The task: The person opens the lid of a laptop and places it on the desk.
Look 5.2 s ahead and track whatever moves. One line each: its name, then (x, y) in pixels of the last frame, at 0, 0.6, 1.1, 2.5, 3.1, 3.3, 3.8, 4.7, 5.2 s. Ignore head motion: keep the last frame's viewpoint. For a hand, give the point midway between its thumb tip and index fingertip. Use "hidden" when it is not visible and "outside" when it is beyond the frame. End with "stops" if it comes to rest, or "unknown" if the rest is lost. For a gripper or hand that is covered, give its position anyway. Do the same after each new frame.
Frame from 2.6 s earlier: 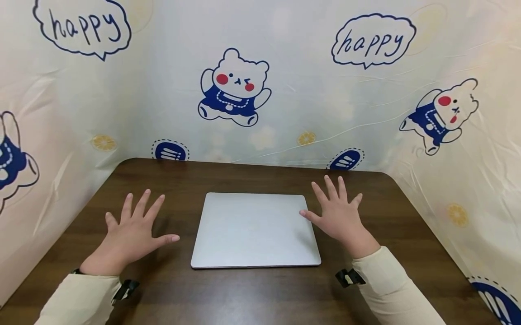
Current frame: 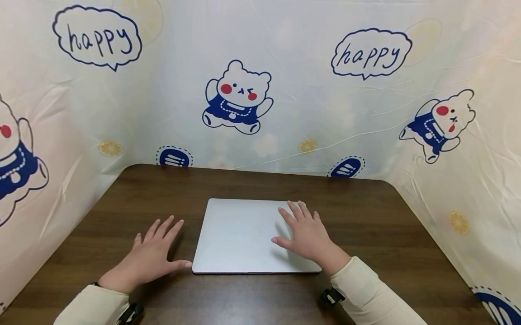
left hand: (180, 242) (183, 245) (184, 250) (189, 255) (190, 257) stops

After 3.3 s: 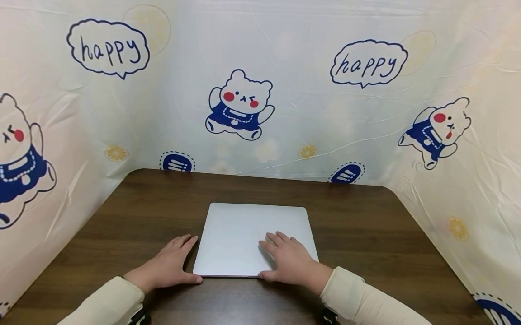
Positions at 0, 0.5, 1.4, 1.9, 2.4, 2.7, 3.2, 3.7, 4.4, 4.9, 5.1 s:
right hand: (252, 259) (252, 262) (252, 263) (253, 262) (255, 263) (255, 261) (255, 260) (256, 257) (256, 251) (258, 246) (258, 245)

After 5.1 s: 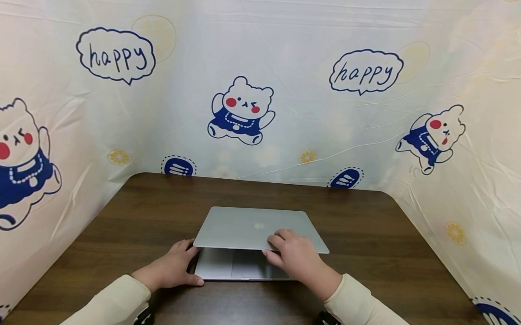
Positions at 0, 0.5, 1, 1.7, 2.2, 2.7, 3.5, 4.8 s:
right hand: (259, 247) (260, 244) (261, 240) (265, 237) (270, 236) (278, 231) (288, 227) (303, 221)

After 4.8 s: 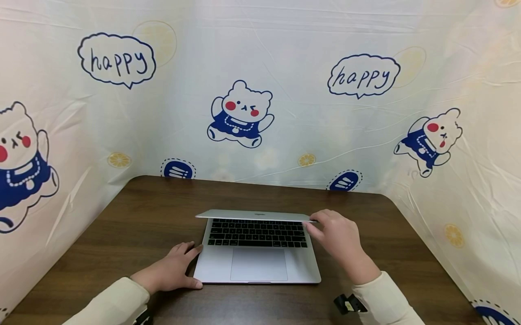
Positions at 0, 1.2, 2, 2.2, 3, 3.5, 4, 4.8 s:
silver laptop: (257, 244) (257, 244) (258, 243) (258, 242) (258, 240) (258, 238) (258, 236) (258, 233)
right hand: (302, 224) (309, 219) (309, 216) (309, 215) (310, 208) (309, 204) (309, 200) (308, 193)

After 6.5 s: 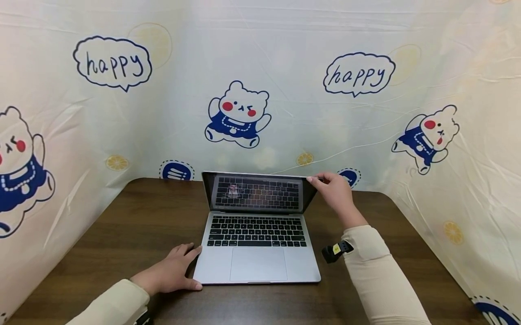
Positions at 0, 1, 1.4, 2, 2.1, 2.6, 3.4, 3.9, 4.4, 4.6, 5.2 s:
right hand: (304, 180) (302, 173) (302, 172) (301, 170) (301, 169) (301, 167) (300, 165) (300, 164) stops

